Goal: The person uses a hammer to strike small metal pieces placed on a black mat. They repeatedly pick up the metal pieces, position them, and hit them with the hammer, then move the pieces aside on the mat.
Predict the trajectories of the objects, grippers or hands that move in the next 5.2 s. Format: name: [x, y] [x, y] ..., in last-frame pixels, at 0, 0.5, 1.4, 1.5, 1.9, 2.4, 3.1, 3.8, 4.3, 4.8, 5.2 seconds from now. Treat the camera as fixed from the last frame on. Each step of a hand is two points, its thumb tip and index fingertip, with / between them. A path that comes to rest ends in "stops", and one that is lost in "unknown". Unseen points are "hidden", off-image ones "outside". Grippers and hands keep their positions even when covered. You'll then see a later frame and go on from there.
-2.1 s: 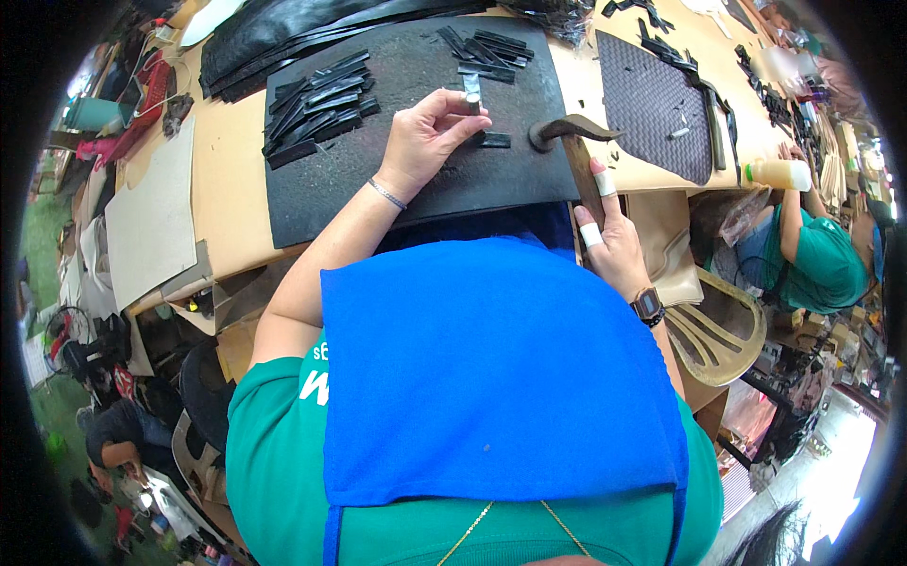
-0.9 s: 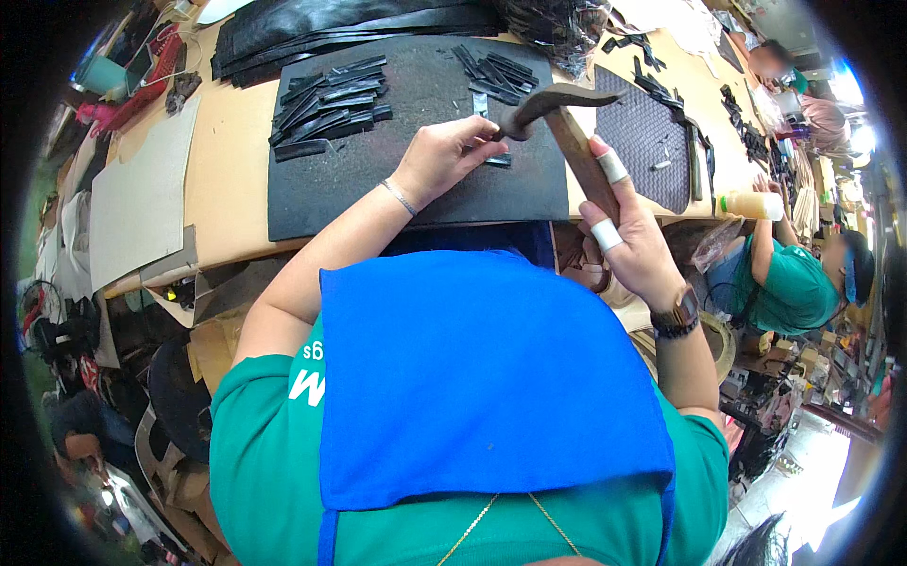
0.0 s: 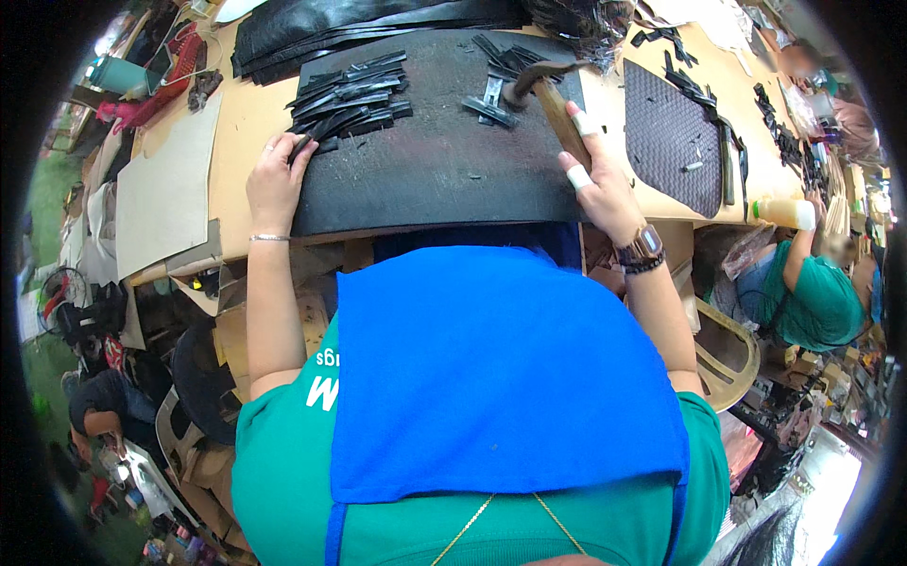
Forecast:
wooden-handled hammer: [553, 106] [588, 163] [585, 183] [585, 182] [614, 159] [673, 91] [567, 175] [570, 142] [591, 176] [598, 186] [597, 184]
steel hole punch: [299, 146] [453, 128] [491, 109] [494, 111] [506, 119] [511, 128] [420, 80] [372, 129] [497, 146] [500, 102] [506, 112]
short black strip: [489, 112] [467, 77] stops
short black strip: hidden [477, 149] [507, 149] [507, 149] [507, 149] [507, 149] [489, 146] [482, 85] stops
short black strip: hidden hidden hidden hidden hidden hidden hidden [407, 127] [514, 146] stops
left hand: [311, 145]/[300, 140] [475, 147]/[469, 132] [503, 125]/[497, 110] [504, 127]/[497, 112] [509, 137]/[505, 121] [515, 146]/[511, 128] [432, 85]/[443, 85] [390, 134]/[381, 126] [497, 155]/[499, 146] [507, 119]/[506, 105] [513, 128]/[512, 114]
right hand: [565, 156]/[570, 105] [587, 221]/[607, 171] [586, 237]/[607, 187] [585, 237]/[606, 187] [615, 223]/[640, 169] [653, 191]/[680, 120] [574, 235]/[587, 177] [581, 194]/[591, 141] [592, 232]/[612, 183] [595, 241]/[621, 192] [593, 243]/[619, 194]

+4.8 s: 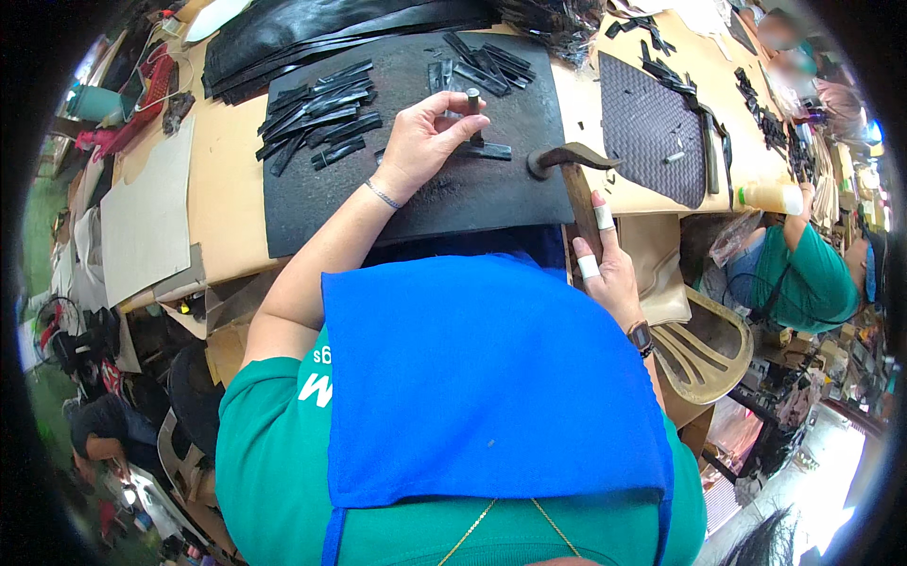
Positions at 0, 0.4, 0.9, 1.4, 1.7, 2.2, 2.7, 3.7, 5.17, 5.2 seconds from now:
wooden-handled hammer: [577, 187] [576, 184] [575, 184] [621, 140] [672, 145] [572, 130] [562, 176] [579, 194] [760, 149] [820, 211]
steel hole punch: [472, 106] [479, 116] [480, 116] [492, 122] [498, 123] [496, 129] [374, 124] [488, 111] [517, 125] [517, 124]
short black strip: [485, 150] [485, 150] [485, 150] [485, 150] [485, 150] [485, 150] [477, 149] [470, 97] stops
left hand: [480, 123]/[479, 109] [487, 133]/[485, 118] [487, 132]/[485, 117] [492, 141]/[493, 121] [498, 143]/[497, 124] [498, 143]/[493, 129] [395, 129]/[386, 121] [490, 123]/[492, 111] [520, 142]/[514, 124] [520, 142]/[513, 124]
right hand: [576, 243]/[601, 192] [575, 244]/[599, 193] [575, 243]/[599, 193] [624, 212]/[645, 161] [626, 172]/[620, 168] [589, 203]/[594, 183] [570, 234]/[586, 221] [576, 246]/[589, 224] [726, 214]/[715, 170] [781, 217]/[761, 156]

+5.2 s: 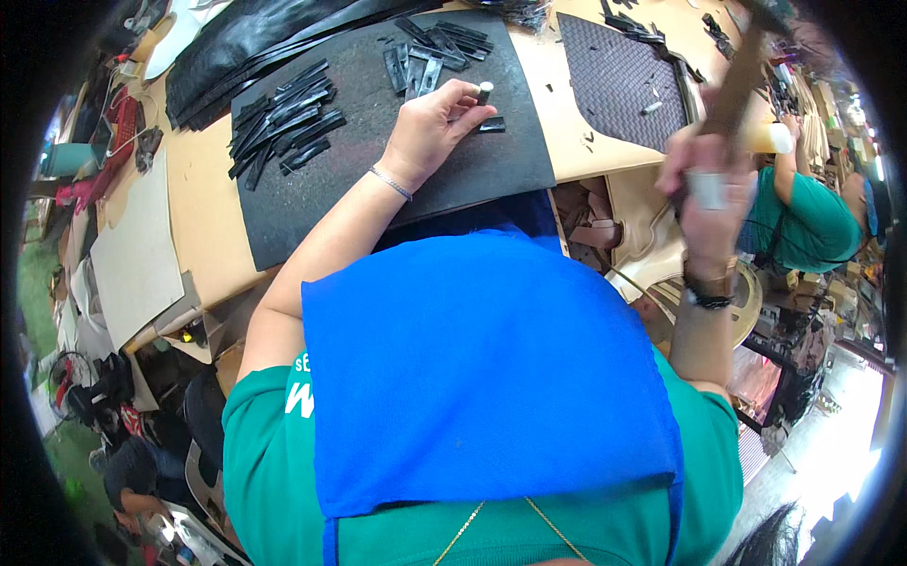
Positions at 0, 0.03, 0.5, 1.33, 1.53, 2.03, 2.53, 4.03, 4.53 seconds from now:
wooden-handled hammer: [737, 82] [812, 139] [809, 151] [539, 156] [526, 157] [435, 94] [496, 134] [533, 158] [521, 161]
steel hole punch: [483, 96] [483, 95] [491, 97] [276, 451] [253, 289] [270, 144] [281, 103] [304, 154] [291, 215]
short black strip: [486, 126] [486, 126] [486, 126] [486, 126] [466, 128] [436, 102] [414, 84] stops
left hand: [489, 114]/[480, 96] [489, 113]/[479, 96] [495, 116]/[482, 102] [375, 558]/[440, 499] outside outside [300, 104]/[285, 96] [319, 155]/[311, 146] [293, 220]/[283, 211]
right hand: [713, 153]/[694, 110] [771, 148]/[739, 88] [657, 148]/[648, 105] [551, 204]/[561, 186] [566, 206]/[573, 194] [514, 122]/[534, 118] [544, 191]/[551, 183] [549, 213]/[556, 199] [550, 210]/[554, 197]

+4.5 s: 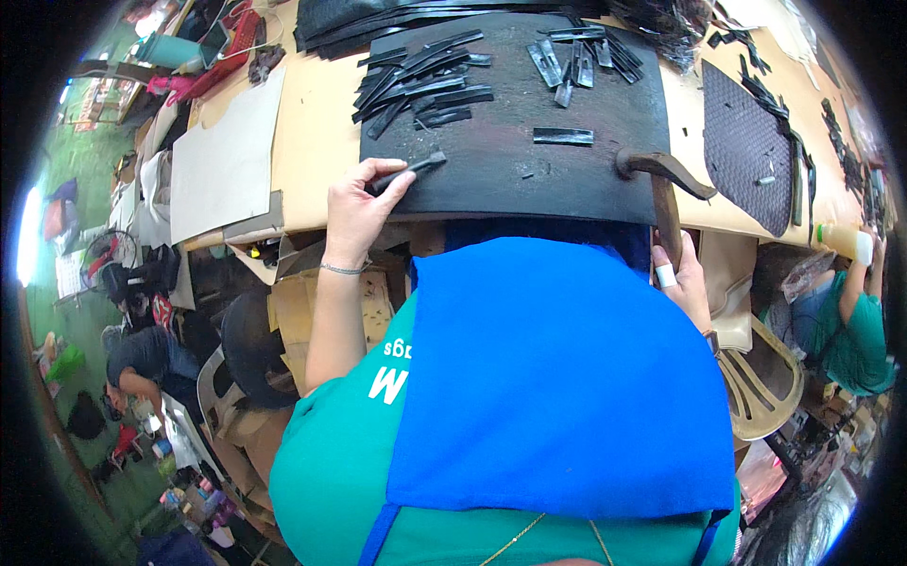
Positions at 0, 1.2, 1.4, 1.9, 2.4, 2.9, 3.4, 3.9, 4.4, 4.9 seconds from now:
wooden-handled hammer: [665, 198] [664, 195] [674, 191] [782, 159] [774, 146] stops
steel hole punch: [408, 171] [433, 167] [428, 169] [595, 151] [651, 161] [656, 162] [657, 166] [657, 160] [651, 153] [512, 108]
thin pointed awl: [765, 180] [765, 180] [765, 180] [765, 180] [791, 165] [764, 169] [734, 151] [771, 167] [799, 167] [755, 150]
left hand: [409, 177]/[401, 164] [448, 165]/[445, 161] [447, 167]/[443, 159] [601, 174]/[600, 155] [648, 176]/[655, 158] [649, 178]/[656, 160] [648, 180]/[657, 164] [653, 177]/[660, 161] [637, 164]/[639, 152] [501, 120]/[494, 100]
right hand: [654, 247]/[660, 235] [657, 245]/[664, 226] [664, 242]/[672, 222] [731, 170]/[747, 165] [782, 169]/[789, 161] [759, 174]/[791, 150] [722, 157]/[745, 128] [761, 175]/[803, 158] [791, 170]/[823, 158] [736, 146]/[751, 142]

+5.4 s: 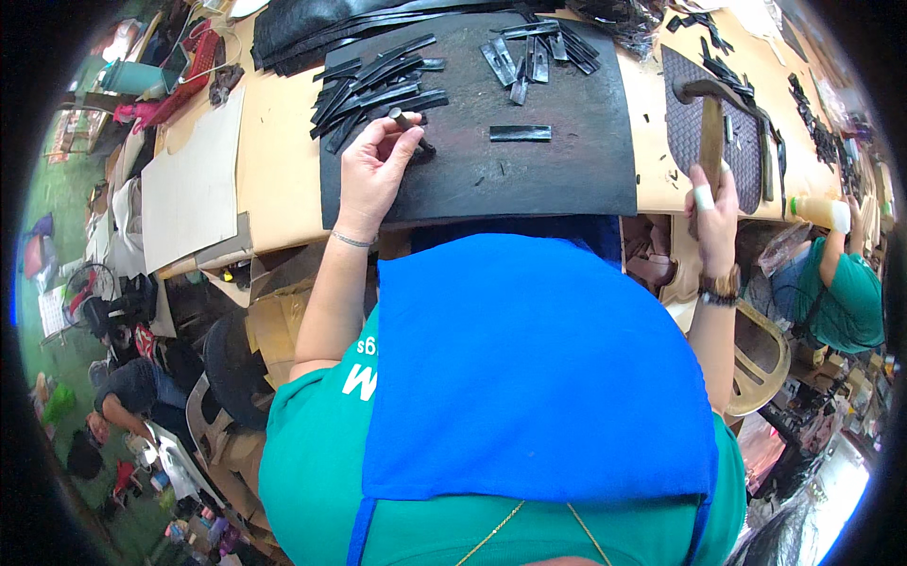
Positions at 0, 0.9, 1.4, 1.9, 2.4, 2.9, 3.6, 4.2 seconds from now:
wooden-handled hammer: [711, 127] [637, 192] [635, 196] [877, 204] hidden [578, 175] [641, 140] [667, 202]
steel hole punch: [410, 132] [509, 98] [517, 103] [530, 105] [534, 110] [424, 71] [506, 129] [538, 107]
short black strip: [520, 133] [520, 133] [520, 133] [520, 133] [520, 133] [512, 133] [521, 89] [521, 89]
short black strip: hidden hidden hidden hidden hidden hidden [516, 162] [558, 162]
left hand: [417, 136]/[414, 121] [508, 110]/[512, 85] [515, 117]/[523, 94] [521, 121]/[529, 101] [530, 128]/[533, 106] [429, 77]/[439, 71] [497, 138]/[502, 124] [537, 116]/[540, 103]
right hand: [692, 167]/[695, 155] [622, 237]/[632, 223] [622, 238]/[630, 223] [790, 195]/[779, 140] [633, 178]/[641, 145] [596, 208]/[612, 191] [634, 186]/[642, 175] [633, 232]/[644, 217]

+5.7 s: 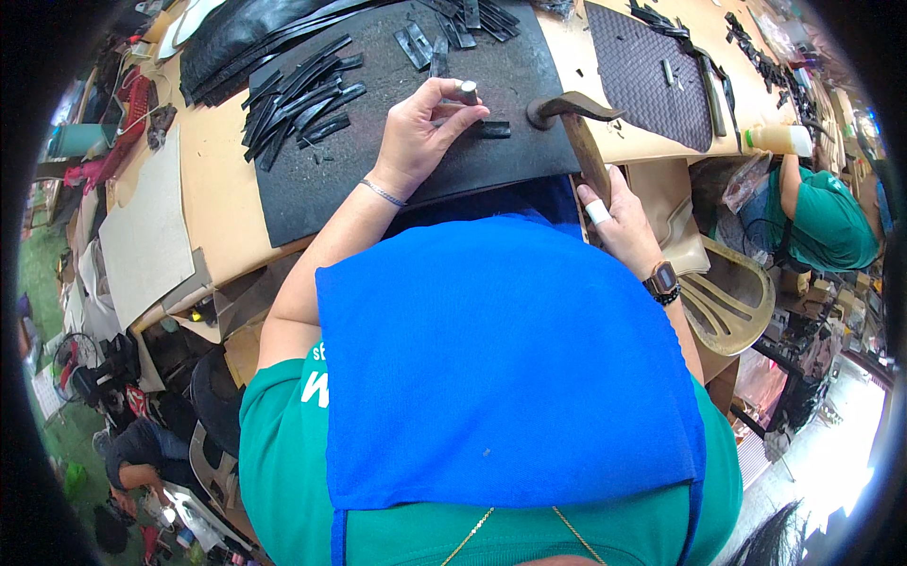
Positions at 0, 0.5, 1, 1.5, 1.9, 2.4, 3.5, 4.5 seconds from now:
wooden-handled hammer: [582, 141] [582, 140] [576, 95] [611, 80] [583, 97] [561, 142] [593, 67] [590, 78]
steel hole punch: [469, 96] [479, 97] [485, 105] [497, 106] [496, 103] [327, 82] [486, 114] [423, 62]
short black strip: [485, 130] [485, 130] [485, 130] [485, 130] [485, 130] [469, 127] [528, 120] [454, 50]
left hand: [479, 113]/[471, 94] [486, 115]/[480, 94] [494, 122]/[489, 103] [495, 126]/[492, 106] [496, 121]/[487, 107] [348, 85]/[355, 81] [516, 125]/[510, 126] [456, 75]/[429, 53]
right hand: [582, 188]/[592, 167] [582, 189]/[591, 171] [603, 168]/[606, 143] [622, 162]/[620, 140] [594, 173]/[607, 164] [581, 198]/[589, 176] [529, 140]/[551, 110] [545, 126]/[552, 111]

